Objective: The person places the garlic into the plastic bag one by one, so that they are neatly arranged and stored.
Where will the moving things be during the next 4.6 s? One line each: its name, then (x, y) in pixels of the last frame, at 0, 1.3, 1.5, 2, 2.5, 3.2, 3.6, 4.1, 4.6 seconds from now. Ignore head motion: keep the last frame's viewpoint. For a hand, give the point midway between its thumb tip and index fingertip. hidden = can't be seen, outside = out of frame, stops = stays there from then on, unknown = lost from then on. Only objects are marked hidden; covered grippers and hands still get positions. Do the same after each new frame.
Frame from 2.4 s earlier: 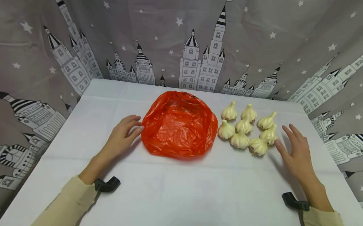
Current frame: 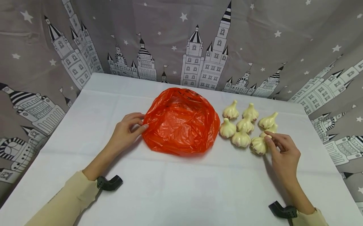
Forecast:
white garlic bulb: (259, 145) (259, 136) (256, 133) (232, 121) (207, 109) (197, 108) (193, 111) (191, 110) (190, 109)
right hand: (260, 135) (261, 126) (257, 123) (231, 111) (204, 99) (194, 99) (191, 103) (188, 103) (188, 102)

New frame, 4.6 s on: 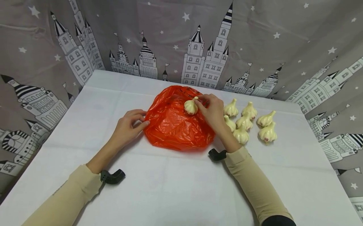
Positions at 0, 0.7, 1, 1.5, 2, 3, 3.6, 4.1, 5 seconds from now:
white garlic bulb: (241, 136) (241, 136) (241, 136) (241, 136) (241, 136) (241, 136) (240, 135) (244, 133) (226, 129)
right hand: (189, 99) (193, 98) (201, 100) (231, 109) (235, 114) (234, 125) (234, 127) (240, 123) (223, 119)

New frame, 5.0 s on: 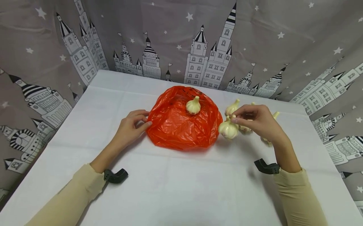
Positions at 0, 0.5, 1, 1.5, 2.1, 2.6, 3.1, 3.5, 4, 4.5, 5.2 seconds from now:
white garlic bulb: (229, 129) (204, 119) (188, 107) (184, 104) (180, 100) stops
right hand: (225, 119) (201, 109) (184, 98) (180, 95) (175, 91) (172, 95) (172, 91) (173, 89) (182, 88) (199, 91) (234, 103)

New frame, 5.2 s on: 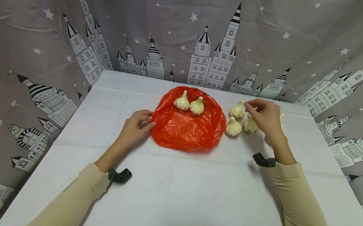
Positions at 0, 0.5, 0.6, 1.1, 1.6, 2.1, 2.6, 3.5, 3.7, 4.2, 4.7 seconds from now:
white garlic bulb: (234, 127) (234, 127) (234, 127) (234, 128) (236, 126) (233, 121) (220, 117) (188, 110) (182, 108) (174, 109) (173, 113)
right hand: (237, 104) (227, 114) (225, 115) (223, 119) (227, 116) (226, 111) (215, 106) (182, 99) (176, 96) (168, 97) (165, 102)

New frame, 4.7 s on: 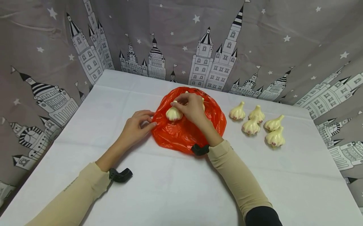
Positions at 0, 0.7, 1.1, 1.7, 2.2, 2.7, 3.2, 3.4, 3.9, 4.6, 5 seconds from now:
right hand: (166, 102) (179, 88) (184, 91) (203, 100) (230, 106) (259, 113) (274, 117) (273, 121) (269, 127) (271, 127) (272, 124)

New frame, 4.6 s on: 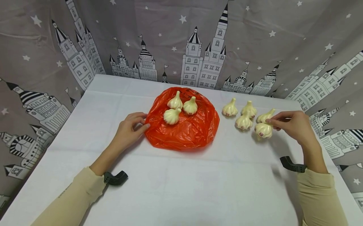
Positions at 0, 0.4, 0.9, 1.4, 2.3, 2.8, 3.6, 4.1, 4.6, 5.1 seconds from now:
white garlic bulb: (264, 130) (263, 127) (258, 125) (241, 122) (214, 116) (198, 115) (185, 119) stops
right hand: (262, 121) (262, 118) (258, 116) (239, 114) (211, 108) (194, 107) (176, 110) (176, 104) (170, 109) (169, 106)

